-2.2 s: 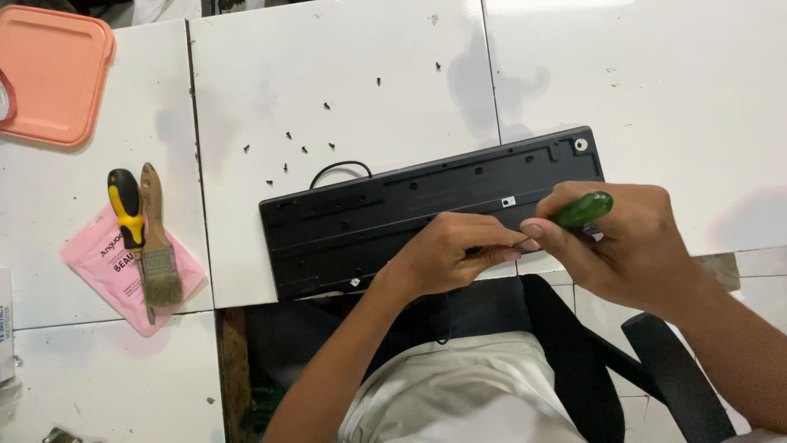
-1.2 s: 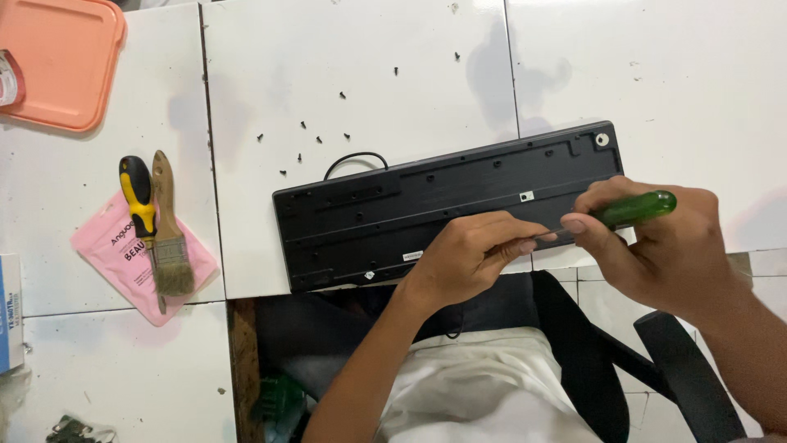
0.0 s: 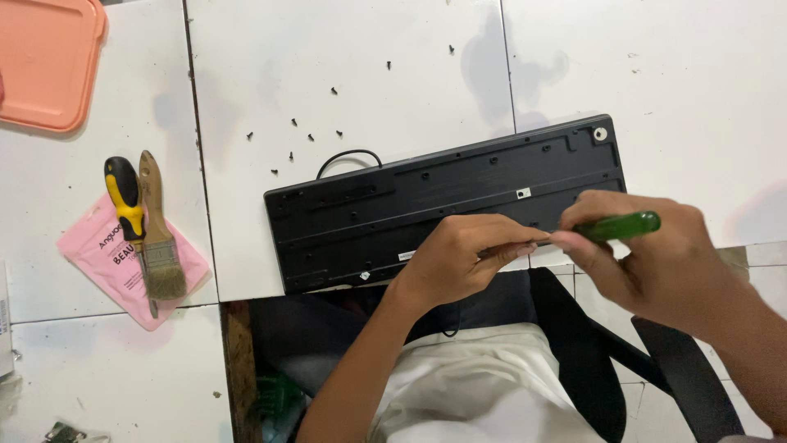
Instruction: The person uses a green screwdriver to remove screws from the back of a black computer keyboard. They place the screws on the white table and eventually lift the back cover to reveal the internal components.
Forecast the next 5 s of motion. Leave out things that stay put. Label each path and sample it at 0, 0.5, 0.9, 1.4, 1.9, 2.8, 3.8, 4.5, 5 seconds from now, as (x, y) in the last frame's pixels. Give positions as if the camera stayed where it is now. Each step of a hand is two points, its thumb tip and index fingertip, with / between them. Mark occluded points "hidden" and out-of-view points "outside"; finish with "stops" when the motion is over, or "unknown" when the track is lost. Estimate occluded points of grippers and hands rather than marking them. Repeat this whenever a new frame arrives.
green-handled screwdriver: (584, 231) (579, 250) (588, 264) (572, 265) (571, 246) (574, 252) (776, 160) stops
left hand: (527, 248)/(548, 236) (546, 257)/(547, 235) (546, 259)/(565, 256) (560, 266)/(546, 258) (572, 278)/(569, 247) (554, 258)/(553, 252) (659, 207)/(684, 208) stops
right hand: (561, 237)/(565, 235) (611, 266)/(574, 228) (574, 291)/(586, 216) (567, 278)/(577, 253) (580, 250)/(564, 234) (563, 268)/(573, 212) (778, 150)/outside outside (779, 145)/outside

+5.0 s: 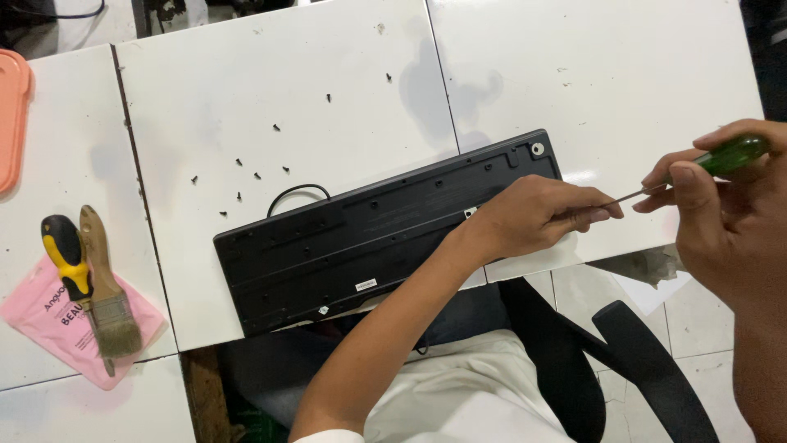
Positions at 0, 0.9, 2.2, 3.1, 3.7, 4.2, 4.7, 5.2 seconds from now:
green-handled screwdriver: (689, 170) (687, 215) (687, 199) (423, 207) (407, 205) (304, 181) (433, 222) (583, 247)
left hand: (594, 219)/(620, 216) (620, 227)/(627, 219) (660, 229)/(655, 214) (407, 238)/(416, 219) (389, 236)/(403, 221) (306, 217)/(323, 205) (416, 251)/(430, 238) (443, 288)/(454, 205)
right hand: (683, 160)/(707, 144) (719, 221)/(704, 175) (718, 210)/(746, 141) (564, 236)/(562, 227) (569, 223)/(575, 215) (326, 158)/(329, 146) (447, 224)/(422, 196) (552, 248)/(552, 254)

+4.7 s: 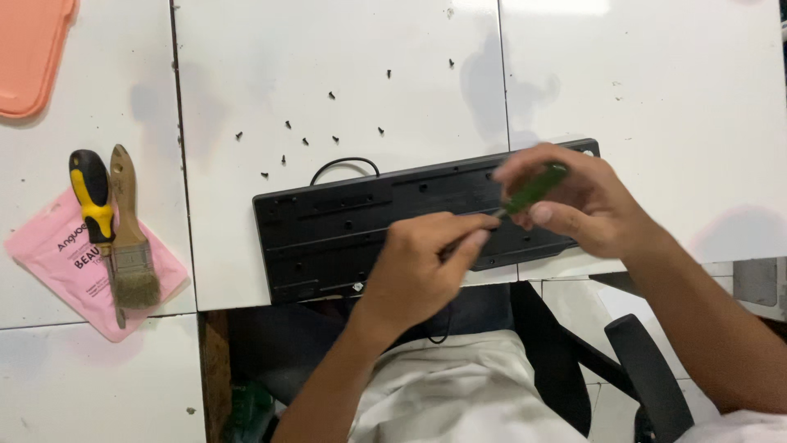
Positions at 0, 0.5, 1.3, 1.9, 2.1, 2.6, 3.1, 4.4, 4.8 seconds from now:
green-handled screwdriver: (508, 209) (636, 255) (577, 288) (522, 335) (519, 334) (515, 320) (596, 342) (525, 271) (527, 268)
black keyboard back cover: (428, 223) (428, 223) (445, 219) (453, 216) (455, 216) (457, 215) (470, 201) (500, 176) (496, 175)
left hand: (483, 236)/(498, 225) (478, 281)/(506, 200) (476, 282)/(503, 196) (485, 276)/(504, 190) (483, 277)/(505, 191) (480, 261)/(507, 224) (498, 233)/(527, 199) (501, 190)/(551, 183) (503, 189)/(540, 177)
right hand: (528, 212)/(500, 182) (605, 253)/(601, 259) (541, 278)/(544, 269) (523, 279)/(507, 262) (518, 280)/(504, 266) (533, 269)/(508, 261) (607, 342)/(590, 325) (527, 289)/(517, 252) (526, 286)/(519, 249)

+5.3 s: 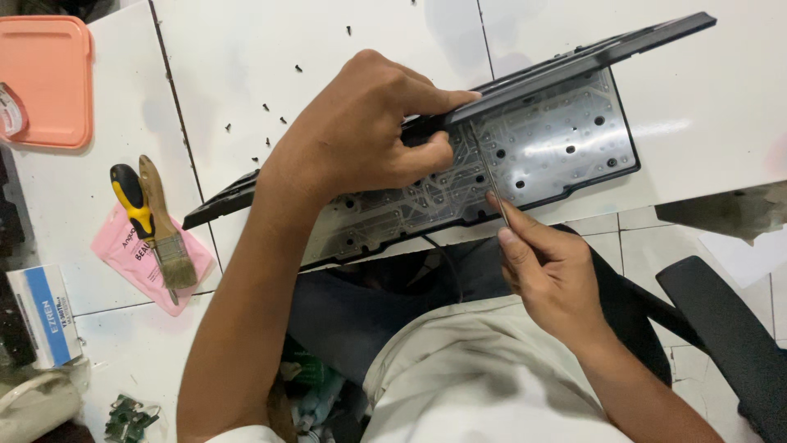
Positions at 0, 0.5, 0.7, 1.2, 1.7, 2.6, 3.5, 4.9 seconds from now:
green-handled screwdriver: (504, 214) (497, 245) (502, 244) (507, 242) (508, 245) (512, 257) (703, 338) hidden
black keyboard back cover: (449, 113) (430, 147) (433, 160) (435, 150) (437, 154) (433, 154) (425, 156) hidden
left hand: (435, 136)/(486, 103) (473, 193)/(480, 155) (477, 217)/(478, 183) (473, 201)/(476, 183) (462, 190)/(468, 205) (481, 179)/(469, 200) (463, 179)/(471, 179) unknown
right hand: (502, 232)/(490, 196) (496, 262)/(484, 234) (499, 260)/(495, 231) (504, 254)/(502, 230) (505, 253)/(503, 230) (512, 271)/(507, 252) (706, 369)/(668, 301) outside

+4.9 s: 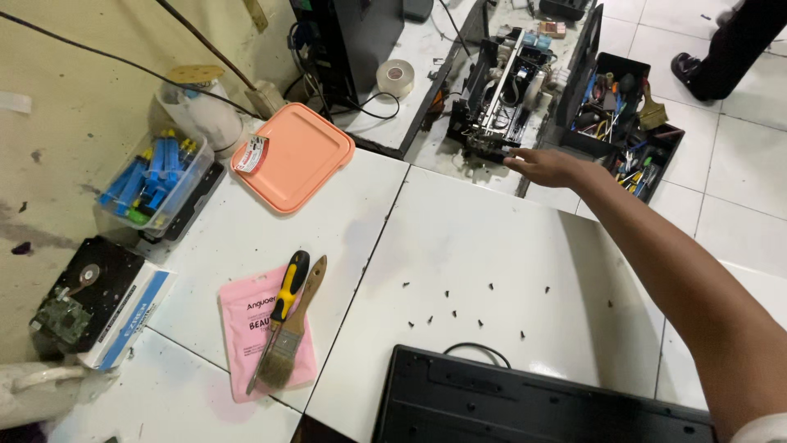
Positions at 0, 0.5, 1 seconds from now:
right hand: (503, 156)/(511, 152) (404, 186)/(385, 162) (298, 303)/(283, 280)

